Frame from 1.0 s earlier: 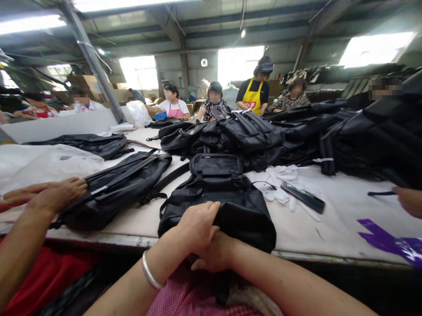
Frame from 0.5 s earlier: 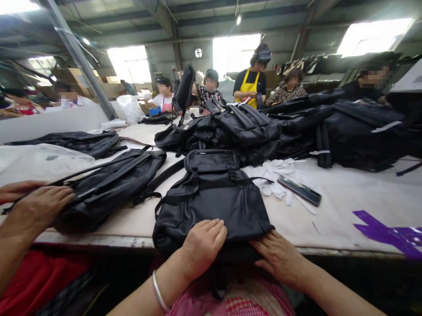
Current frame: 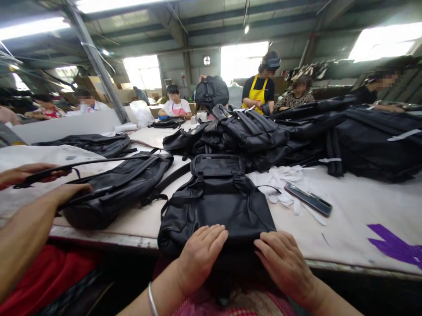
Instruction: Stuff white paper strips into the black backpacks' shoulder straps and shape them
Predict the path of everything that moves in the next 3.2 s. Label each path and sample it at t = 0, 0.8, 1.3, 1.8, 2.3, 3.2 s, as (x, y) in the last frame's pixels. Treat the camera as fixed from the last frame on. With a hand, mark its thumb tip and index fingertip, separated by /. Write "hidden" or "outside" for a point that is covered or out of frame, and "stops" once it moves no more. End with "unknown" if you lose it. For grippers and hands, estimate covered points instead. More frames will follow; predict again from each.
black backpack: (216, 211) (214, 208) (215, 212) (216, 217) (219, 219) (216, 220)
left hand: (217, 246)/(228, 235) (232, 251)/(233, 250) (225, 254)/(229, 257) (228, 274)/(229, 265) (170, 249)/(178, 241) (181, 269)/(196, 254)
right hand: (264, 249)/(256, 244) (259, 252)/(247, 247) (243, 281)/(231, 257) unknown

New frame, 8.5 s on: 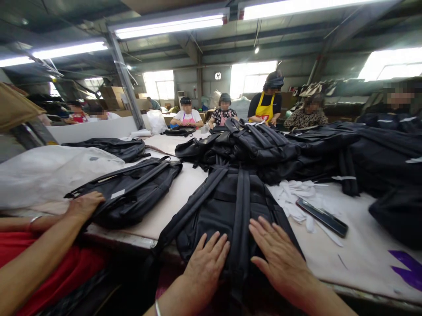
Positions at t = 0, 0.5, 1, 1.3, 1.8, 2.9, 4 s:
black backpack: (232, 219) (235, 219) (244, 226) (241, 222) (236, 214) (236, 219) (238, 221)
left hand: (222, 276)/(233, 245) (252, 270)/(239, 255) (234, 158)/(239, 163) (217, 202)/(216, 199) (210, 248)/(219, 236) (195, 274)/(206, 266) (199, 253)/(210, 244)
right hand: (259, 258)/(252, 231) (264, 258)/(257, 243) (284, 245)/(278, 229) (262, 277)/(244, 253) (259, 251)/(242, 240) (268, 293)/(256, 281) (270, 295)/(257, 288)

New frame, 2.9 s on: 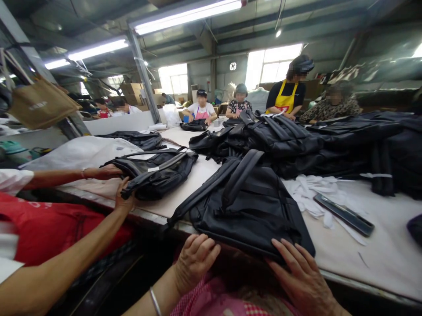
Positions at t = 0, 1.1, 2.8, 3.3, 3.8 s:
black backpack: (249, 206) (251, 207) (251, 207) (260, 187) (273, 193)
left hand: (209, 248)/(219, 243) (213, 231)/(224, 224) (237, 245)/(243, 231) unknown
right hand: (277, 274)/(266, 262) (280, 275)/(267, 267) (275, 255)/(270, 227) (271, 231)/(273, 232) (273, 237)/(273, 231)

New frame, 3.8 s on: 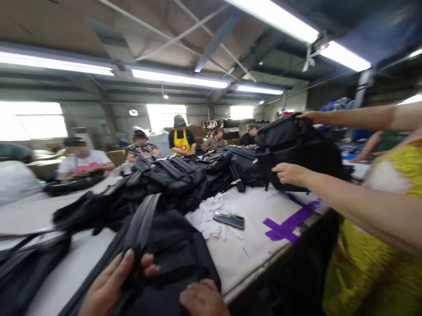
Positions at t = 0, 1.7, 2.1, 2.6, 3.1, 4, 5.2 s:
black backpack: (162, 259) (170, 291) (164, 295) (156, 294) (158, 289) (154, 287) (147, 289)
left hand: (135, 252)/(140, 253) (173, 205)/(177, 208) (171, 196)/(175, 201) (163, 209)/(170, 214) (157, 242)/(164, 247) (153, 247)/(162, 256) (191, 294)/(187, 288)
right hand: outside/(178, 307) (219, 271)/(228, 299) (218, 285)/(223, 308) (212, 234)/(203, 259) (194, 284)/(189, 264) (181, 280)/(180, 282) (198, 258)/(195, 251)

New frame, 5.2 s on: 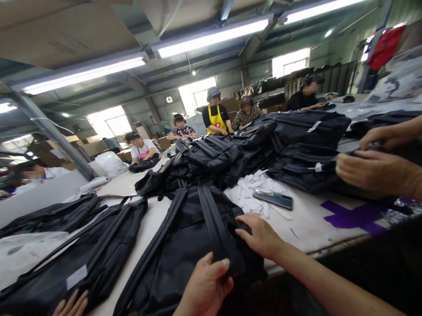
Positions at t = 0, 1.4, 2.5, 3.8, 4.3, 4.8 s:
black backpack: (196, 246) (195, 247) (192, 249) (192, 238) (195, 236) (198, 235)
left hand: (234, 261)/(229, 253) (235, 267)/(232, 261) (217, 249)/(222, 251) (221, 246)/(222, 253) unknown
right hand: (238, 230)/(235, 223) (220, 245)/(230, 248) (233, 241)/(221, 227) (215, 240)/(207, 231) (253, 209)/(252, 206) (250, 194)/(249, 198)

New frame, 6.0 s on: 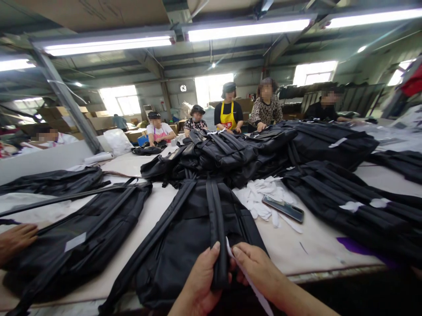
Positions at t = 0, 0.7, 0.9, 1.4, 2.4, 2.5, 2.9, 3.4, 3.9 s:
black backpack: (201, 241) (201, 239) (201, 242) (197, 241) (190, 247) (191, 247) (193, 248) stops
white paper strip: (247, 276) (241, 255) (235, 255) (251, 286) (204, 248) (226, 256) (224, 240) (229, 243) (210, 250)
left hand: (221, 243)/(227, 250) (224, 243)/(227, 252) (226, 245)/(230, 256) (225, 250)/(231, 258) (212, 247)/(221, 254) (213, 248)/(220, 255) (215, 248)/(222, 250) (215, 248)/(222, 254) (221, 252)/(227, 258)
right hand: (233, 248)/(234, 263) (250, 252)/(250, 259) (237, 250)/(236, 255) (219, 245)/(225, 255) (221, 254)/(225, 256) (229, 254)/(231, 255) (223, 231)/(228, 232) (231, 232)/(232, 224) (210, 245)/(205, 248)

